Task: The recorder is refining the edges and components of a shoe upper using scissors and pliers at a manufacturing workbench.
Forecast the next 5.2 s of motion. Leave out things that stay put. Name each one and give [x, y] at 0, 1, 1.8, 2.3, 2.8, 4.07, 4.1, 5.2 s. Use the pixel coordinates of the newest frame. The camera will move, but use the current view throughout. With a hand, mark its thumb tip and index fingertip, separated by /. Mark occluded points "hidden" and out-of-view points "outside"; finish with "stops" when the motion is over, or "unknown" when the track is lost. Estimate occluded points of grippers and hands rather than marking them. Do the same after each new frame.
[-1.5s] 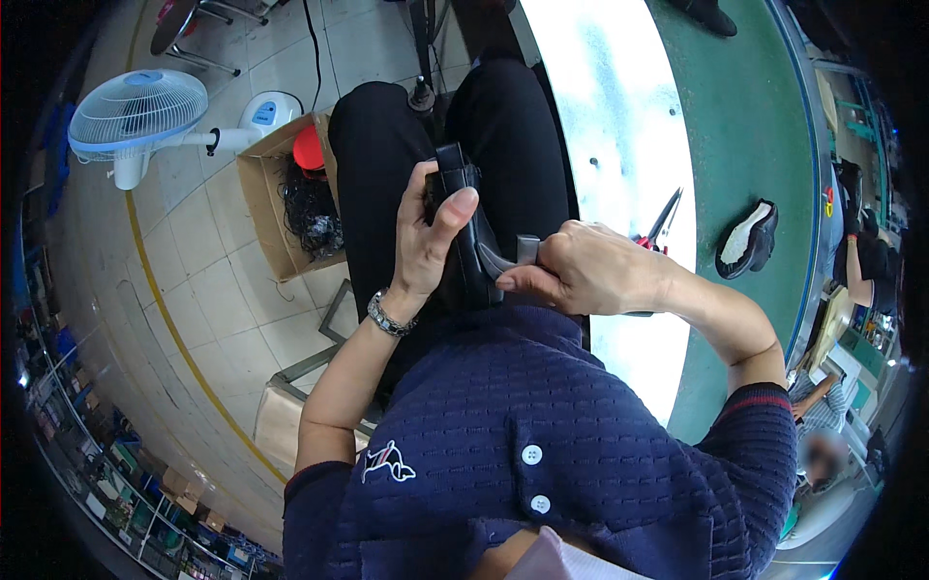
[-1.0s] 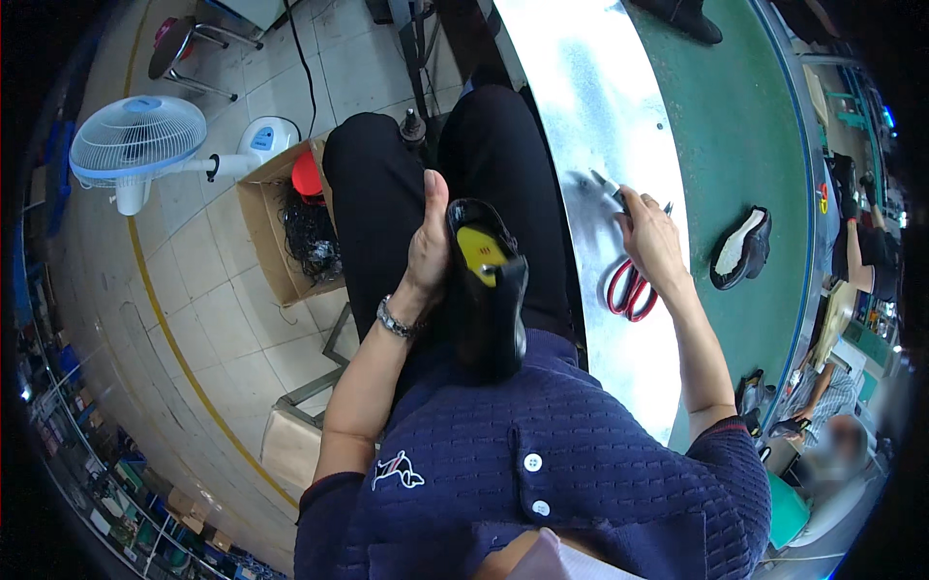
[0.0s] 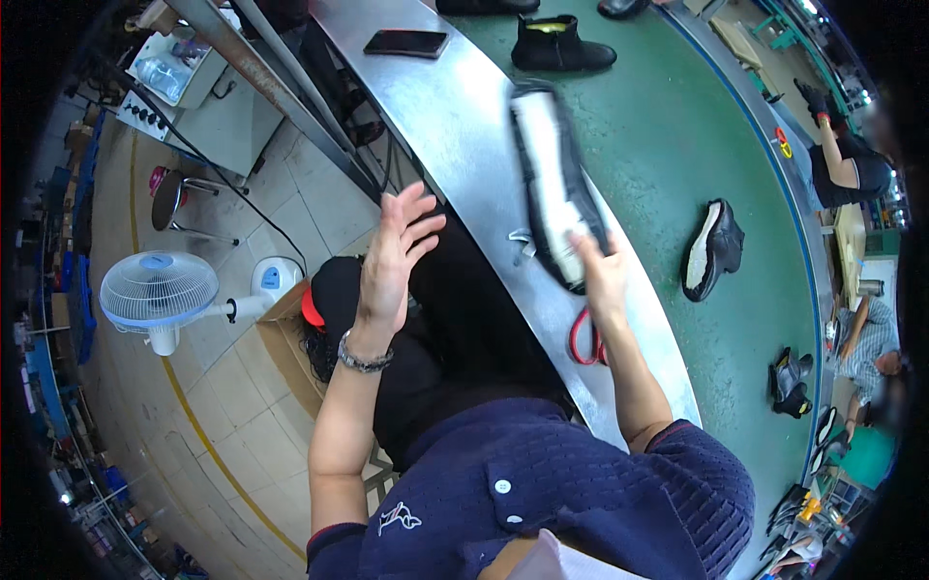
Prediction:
black ankle boot on a last with white insole: [556, 186] [672, 170] stops
black ankle boot on a last with white insole: [560, 48] [560, 48] [560, 48] [560, 48] [560, 48] [443, 315] [442, 317] [408, 325]
green-handled lasting pliers: [528, 244] [528, 244] [528, 244] [528, 244] [528, 244] hidden hidden [559, 243]
left hand: [380, 200]/[421, 189] [310, 524]/[298, 568] [702, 573]/[728, 573] [751, 546]/[763, 524] [594, 400]/[616, 363] [454, 381]/[380, 291] [452, 381]/[378, 295] [353, 305]/[373, 293]
right hand: [574, 237]/[590, 229] [341, 561]/[309, 573] [339, 519]/[312, 532] [313, 492]/[285, 502] [482, 57]/[485, 45] [360, 259]/[380, 268] [360, 268]/[377, 273] [544, 246]/[541, 231]

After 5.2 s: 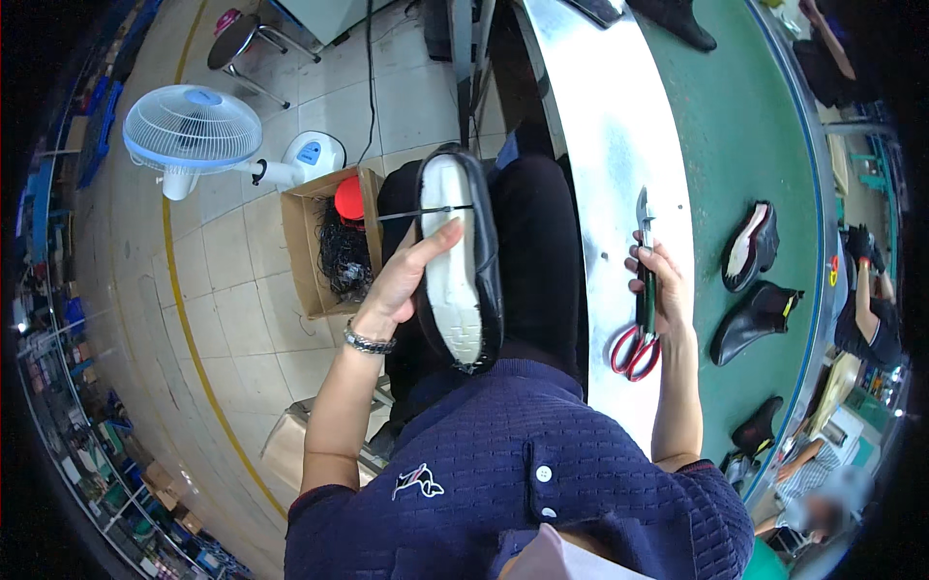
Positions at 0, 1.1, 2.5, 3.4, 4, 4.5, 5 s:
black ankle boot on a last with white insole: [459, 258] [472, 250] [474, 241] [477, 245] [478, 255] [468, 250] [476, 245]
green-handled lasting pliers: [644, 254] [489, 204] [461, 163] [476, 163] [620, 190] [616, 208] [616, 208]
red-handled scissors: [637, 336] [637, 336] [637, 336] [637, 336] [637, 336] [644, 332] [655, 315]
thin black zip tie: [428, 212] [451, 194] [446, 195] [446, 195] [455, 198] [460, 190] [436, 190]
left hand: [453, 225]/[464, 219] [453, 172]/[441, 155] [441, 195]/[453, 167] [436, 185]/[440, 160] [429, 192]/[458, 154] [425, 184]/[454, 152] [446, 214]/[427, 174]
right hand: [639, 253]/[636, 236] [516, 224]/[516, 182] [506, 198]/[491, 117] [500, 193]/[469, 129] [605, 217]/[634, 175] [625, 350]/[651, 342] [637, 346]/[640, 333]

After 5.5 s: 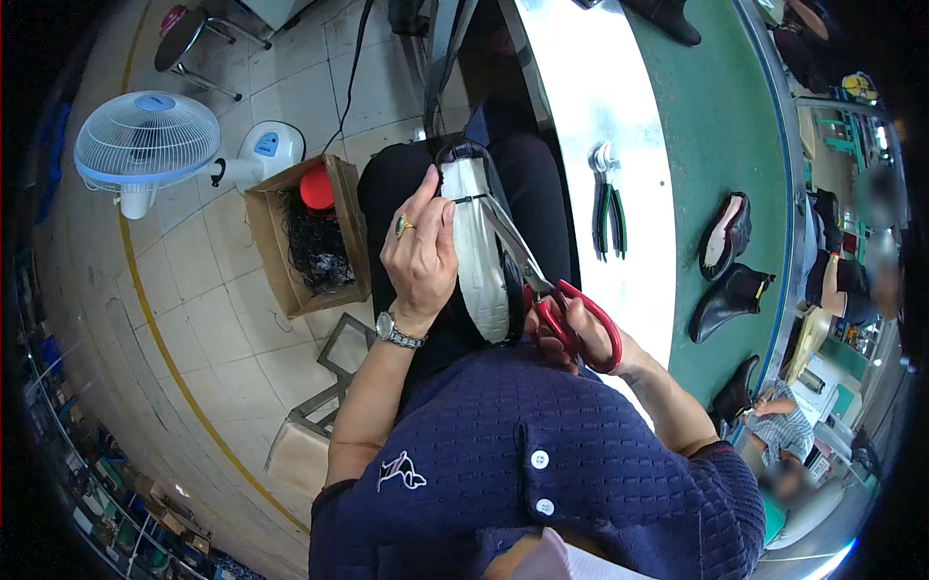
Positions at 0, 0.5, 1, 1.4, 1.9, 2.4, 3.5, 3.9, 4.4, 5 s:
black ankle boot on a last with white insole: [478, 244] [476, 241] [480, 242] [480, 242] [532, 194] [540, 136] [531, 147] stops
green-handled lasting pliers: [607, 196] [607, 196] [607, 196] [607, 196] [618, 196] [638, 238] [616, 175] [655, 128] [622, 134] [607, 136]
red-handled scissors: [544, 287] [534, 291] [638, 253] stops
thin black zip tie: [466, 199] [458, 202] [200, 281] hidden hidden hidden hidden hidden hidden hidden
left hand: [451, 205]/[443, 201] [447, 204]/[446, 199] [211, 270]/[217, 261] [282, 239]/[258, 232] [576, 198]/[573, 162] [556, 115]/[541, 104] [546, 183]/[552, 116] [554, 174]/[559, 124] stops
right hand: [580, 310]/[530, 330] [521, 316]/[531, 331] [622, 270]/[637, 264] [634, 255]/[649, 241] [601, 214]/[617, 189] [620, 243]/[615, 211] [595, 193]/[598, 146] [629, 165]/[623, 107] [605, 149]/[608, 106] [598, 150]/[599, 97]

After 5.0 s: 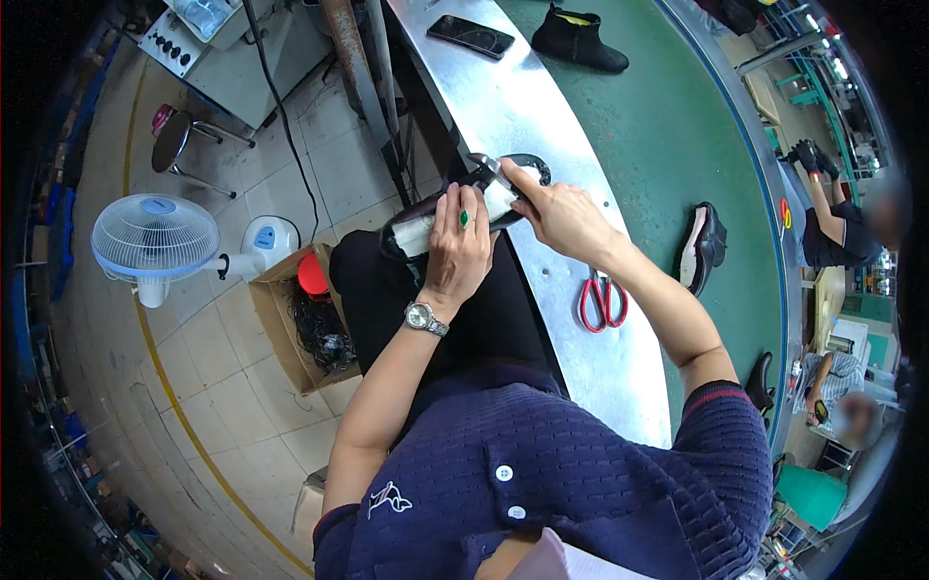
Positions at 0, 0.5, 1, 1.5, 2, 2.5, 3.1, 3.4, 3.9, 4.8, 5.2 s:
black ankle boot on a last with white insole: [464, 210] [467, 209] [468, 211] [470, 214] [470, 213] [468, 207] [467, 205] [469, 208] [458, 289] [441, 303] [439, 300]
green-handled lasting pliers: [508, 188] [496, 183] [496, 242] [509, 243] [481, 200] [470, 212] [450, 218] [452, 224] [506, 263] [437, 337] [450, 344]
left hand: [490, 229]/[476, 188] [494, 227]/[476, 193] [444, 204]/[434, 165] [455, 250]/[448, 202] [460, 242]/[448, 203] [446, 246]/[425, 202] [428, 257]/[410, 210] [430, 259]/[409, 208] [451, 327]/[379, 266] [418, 341]/[407, 332] [392, 323]/[415, 288]
right hand: [516, 201]/[506, 152] [513, 212]/[500, 162] [499, 254]/[481, 226] [512, 269]/[494, 227] [496, 229]/[477, 169] [482, 237]/[460, 181] [461, 242]/[446, 182] [464, 241]/[453, 185] [510, 284]/[498, 238] [478, 346]/[427, 318] [483, 359]/[432, 323]

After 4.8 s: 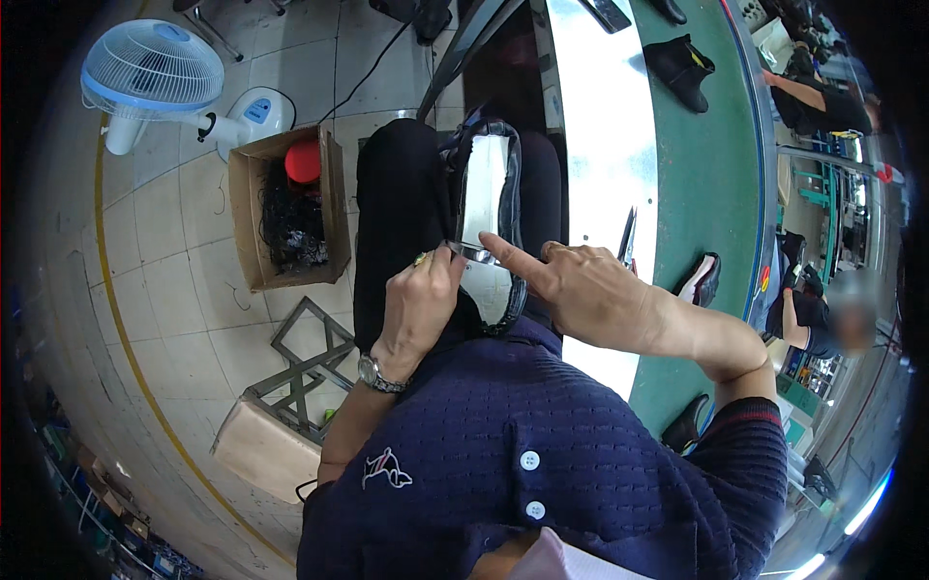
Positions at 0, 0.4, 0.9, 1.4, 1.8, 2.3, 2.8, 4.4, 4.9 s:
green-handled lasting pliers: [504, 261] [510, 274] [521, 234] [496, 167] [494, 188] [476, 205] [503, 280] [481, 230] [473, 328]
left hand: [459, 259]/[447, 246] [451, 229]/[469, 201] [477, 210]/[479, 177] [477, 210]/[477, 173] [475, 214]/[472, 176] [478, 243]/[467, 190] [419, 221]/[484, 222] [437, 266]/[445, 231] [483, 323]/[441, 213]
right hand: [542, 285]/[494, 236] [531, 300]/[496, 244] [552, 271]/[518, 206] [513, 187]/[477, 129] [514, 210]/[480, 155] [506, 233]/[468, 179] [549, 280]/[483, 258] [503, 259]/[453, 210] [497, 326]/[434, 318]

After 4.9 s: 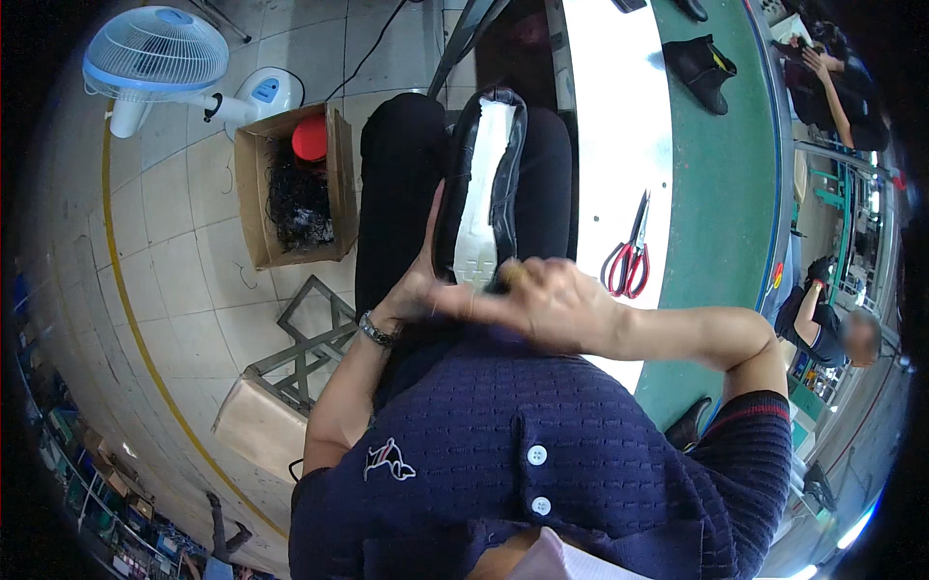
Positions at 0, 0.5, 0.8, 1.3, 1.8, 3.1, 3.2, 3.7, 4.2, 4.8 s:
black ankle boot on a last with white insole: [480, 200] [479, 201] [484, 203] [492, 207] [486, 196] [495, 239] [492, 240] [555, 250] [610, 241] [710, 245]
green-handled lasting pliers: [472, 304] [459, 241] [489, 143] [570, 137] [546, 282] [547, 300] [570, 273] [597, 228] stops
left hand: [485, 301]/[443, 184] [484, 303]/[469, 222] [481, 212]/[467, 158] [505, 225]/[484, 148] [450, 228]/[459, 151] [456, 161]/[511, 187] [452, 154]/[514, 206] [526, 131]/[565, 194] [639, 126]/[644, 160] [416, 161]/[437, 167]
right hand: [498, 304]/[431, 292] [508, 253]/[449, 210] [519, 166]/[471, 111] [581, 176]/[573, 124] [545, 301]/[544, 282] [556, 306]/[554, 309] [572, 282]/[571, 282] [593, 239]/[615, 197] [565, 235]/[574, 203] [682, 243]/[688, 264]

